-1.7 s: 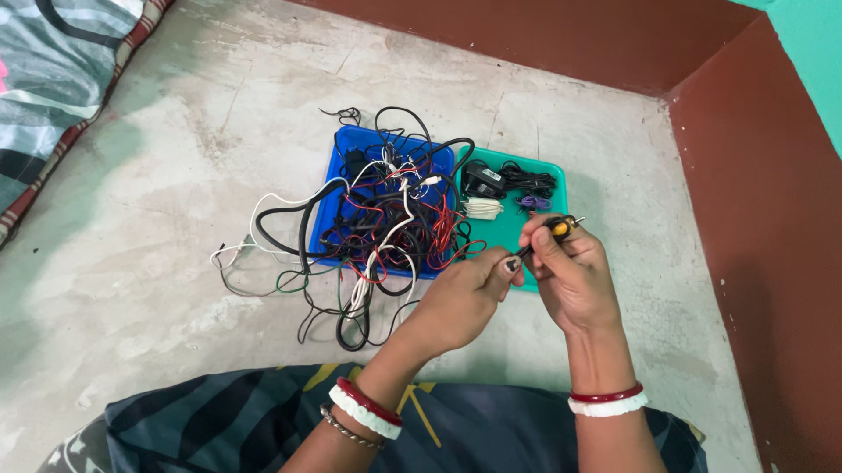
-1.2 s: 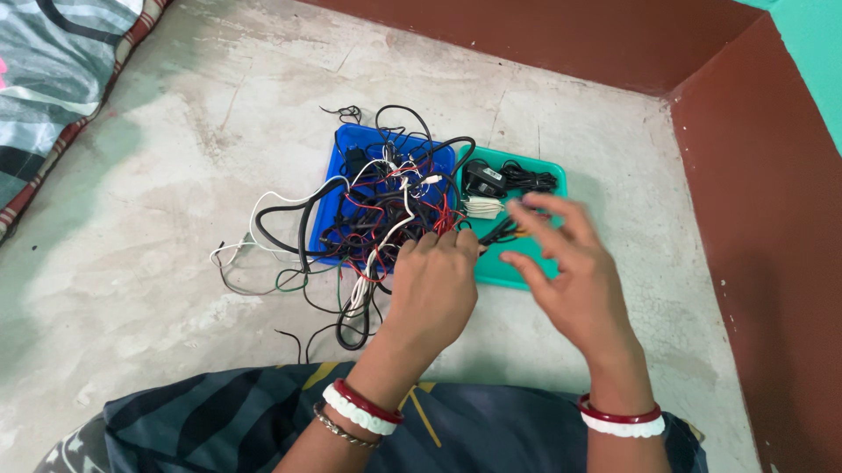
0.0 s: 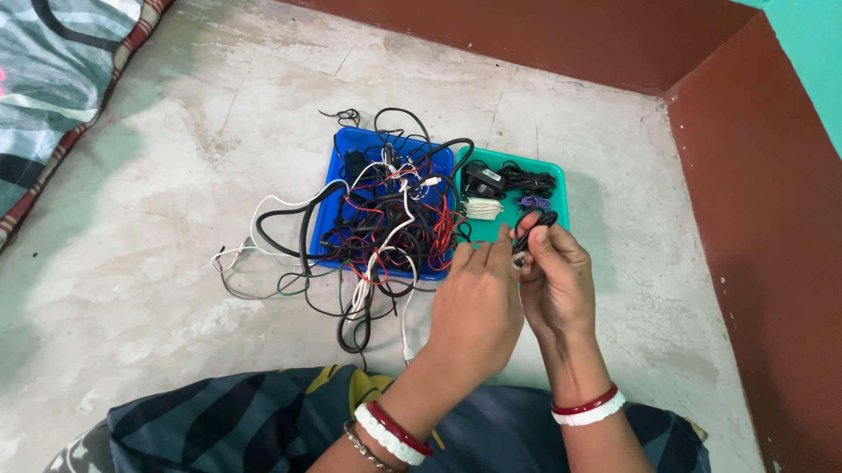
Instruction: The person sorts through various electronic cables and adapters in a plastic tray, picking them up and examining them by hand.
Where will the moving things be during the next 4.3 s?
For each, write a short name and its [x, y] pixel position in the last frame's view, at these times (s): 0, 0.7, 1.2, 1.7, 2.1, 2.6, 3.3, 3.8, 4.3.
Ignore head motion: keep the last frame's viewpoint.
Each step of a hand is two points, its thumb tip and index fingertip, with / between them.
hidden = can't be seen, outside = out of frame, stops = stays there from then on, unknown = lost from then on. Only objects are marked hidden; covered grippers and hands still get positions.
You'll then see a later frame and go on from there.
black cable with yellow RCA plug: [530, 234] [536, 244] [532, 243] [502, 243] [493, 258] [520, 240] [517, 223] [523, 224] [536, 232]
left hand: [511, 275]/[504, 236] [519, 275]/[508, 275] [513, 266]/[508, 282] [486, 267]/[478, 266] [497, 268]/[475, 269] [482, 240]/[481, 240] [501, 284]/[487, 214] [505, 284]/[491, 209] [511, 283]/[502, 216]
right hand: [540, 230]/[529, 226] [539, 240]/[526, 241] [533, 240]/[523, 238] [507, 276]/[500, 226] [504, 273]/[493, 250] [527, 248]/[522, 238] [514, 237]/[501, 246] [522, 235]/[505, 241] [538, 227]/[520, 227]

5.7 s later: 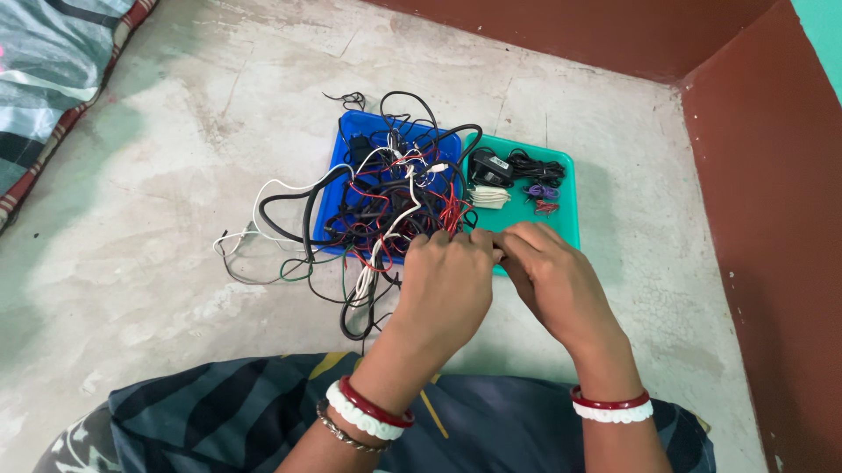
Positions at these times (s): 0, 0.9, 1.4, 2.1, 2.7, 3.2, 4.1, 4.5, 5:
black cable with yellow RCA plug: [499, 244] [524, 244] [531, 221] [553, 213] [534, 228] [511, 219] [553, 226] [543, 220] [538, 217]
left hand: [489, 253]/[478, 257] [491, 208]/[491, 206] [507, 230]/[510, 215] [542, 260]/[517, 211] [519, 262]/[503, 262] [495, 250]/[481, 251] [474, 218]/[480, 236] [518, 254]/[520, 215] [504, 280]/[501, 225]
right hand: [501, 260]/[497, 246] [526, 237]/[509, 253] [537, 222]/[518, 223] [554, 213]/[535, 212] [544, 221]/[529, 223] [525, 238]/[540, 183] [542, 236]/[541, 234] [548, 221]/[536, 230] [527, 227]/[522, 229]

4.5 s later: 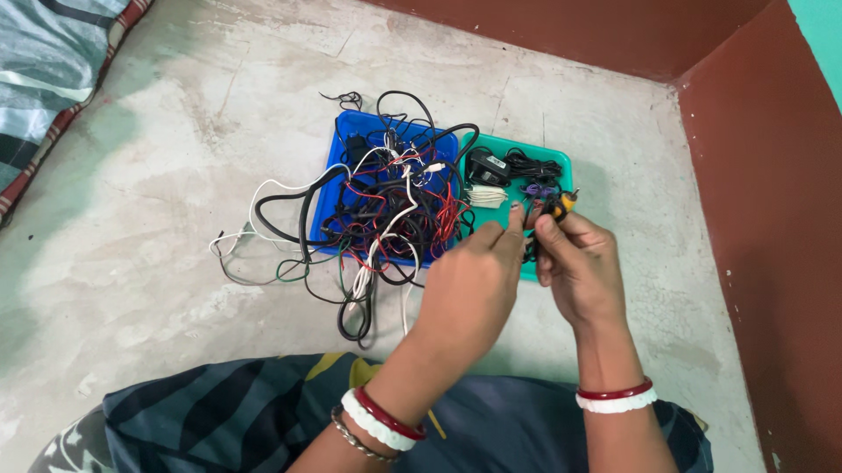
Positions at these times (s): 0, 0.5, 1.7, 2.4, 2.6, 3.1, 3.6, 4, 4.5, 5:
black cable with yellow RCA plug: [541, 217] [536, 214] [543, 218] [480, 265] [479, 271] [470, 253] [486, 246] [540, 221] [541, 208] [545, 219]
left hand: [515, 251]/[518, 212] [502, 277]/[499, 222] [521, 249]/[522, 268] [477, 270]/[460, 279] [474, 275]/[456, 284] [459, 264]/[454, 276] [443, 251]/[430, 253] [494, 224]/[501, 213] [509, 267]/[506, 212] [488, 230]/[505, 231]
right hand: [546, 219]/[534, 227] [525, 224]/[519, 226] [543, 223]/[519, 231] [488, 273]/[482, 262] [485, 283]/[488, 272] [474, 260]/[461, 229] [501, 257]/[498, 250] [541, 221]/[524, 230] [532, 219]/[515, 212] [553, 213]/[538, 215]

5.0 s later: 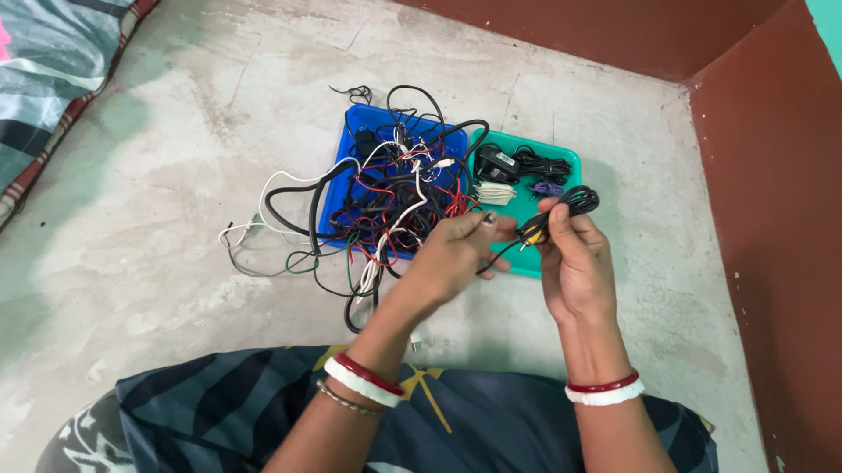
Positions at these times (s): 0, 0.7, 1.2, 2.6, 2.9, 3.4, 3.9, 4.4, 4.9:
black cable with yellow RCA plug: [553, 217] [537, 223] [498, 225] [508, 240] [545, 213] [532, 211] [524, 214] [515, 209] [488, 197]
left hand: [496, 227]/[512, 228] [521, 253]/[512, 255] [487, 249]/[478, 264] [460, 219]/[457, 223] [506, 213]/[510, 201] [506, 245]/[505, 200] [507, 242]/[509, 208] [502, 237]/[504, 212] [484, 224]/[478, 227]
right hand: [561, 211]/[546, 213] [528, 230]/[514, 235] [521, 238]/[518, 196] [514, 252]/[507, 241] [544, 221]/[529, 219] [529, 218]/[512, 211] [527, 226]/[513, 216] [532, 238]/[507, 207] [507, 254]/[488, 208]

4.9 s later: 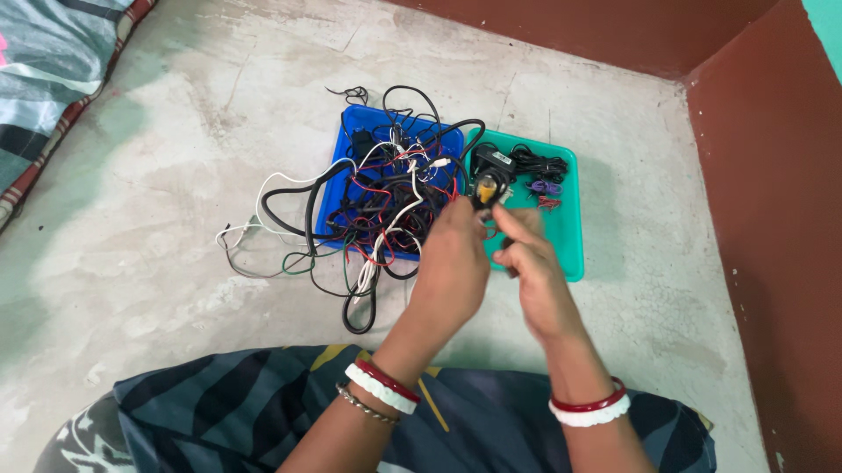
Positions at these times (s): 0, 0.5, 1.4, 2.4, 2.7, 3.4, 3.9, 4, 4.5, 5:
black cable with yellow RCA plug: [485, 196] [449, 177] [537, 286] [494, 202] [495, 206] [499, 215] stops
left hand: [481, 222]/[476, 225] [445, 186]/[461, 198] [494, 280]/[508, 274] [481, 219]/[476, 211] [479, 227]/[479, 218] [480, 244]/[484, 219] [477, 227]/[483, 208] [477, 229]/[483, 212] [485, 232]/[484, 221] [484, 230]/[492, 234]
right hand: [505, 252]/[485, 207] [475, 264]/[473, 245] [543, 252]/[537, 249] [503, 233]/[509, 226] [504, 231]/[500, 214] [503, 233]/[504, 227] [504, 230]/[495, 216] [506, 231]/[496, 217] [492, 225]/[492, 206] [555, 206]/[548, 213]

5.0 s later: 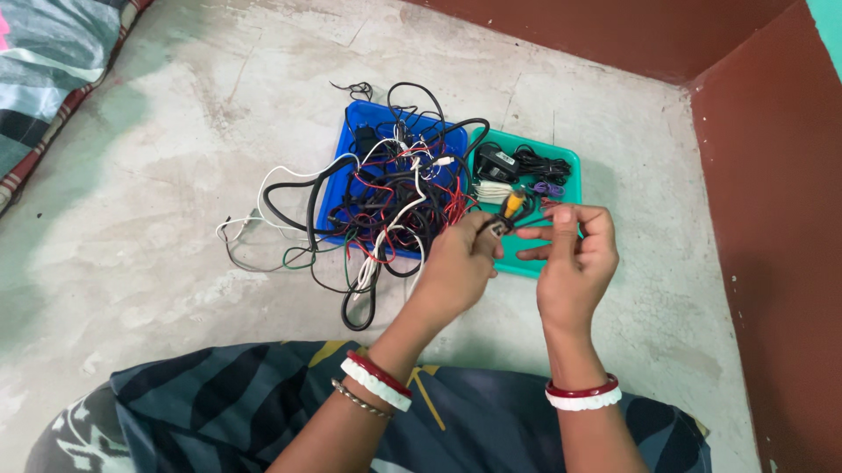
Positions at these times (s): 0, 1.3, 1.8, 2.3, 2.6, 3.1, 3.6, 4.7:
black cable with yellow RCA plug: [507, 215] [495, 208] [502, 215] [498, 217] [500, 217] [500, 220] [495, 228] [488, 231]
left hand: [492, 232]/[499, 236] [486, 227]/[487, 222] [490, 235]/[483, 217] [489, 239]/[480, 233] [490, 235]/[485, 230] [492, 239]/[482, 240] [488, 244]/[476, 250] [484, 244]/[479, 242]
right hand: [564, 210]/[557, 217] [520, 219]/[526, 201] [512, 227]/[515, 229] [512, 234]/[506, 224] [515, 229]/[520, 225] [511, 238]/[506, 230] [509, 235]/[521, 233] [497, 232]/[495, 223]

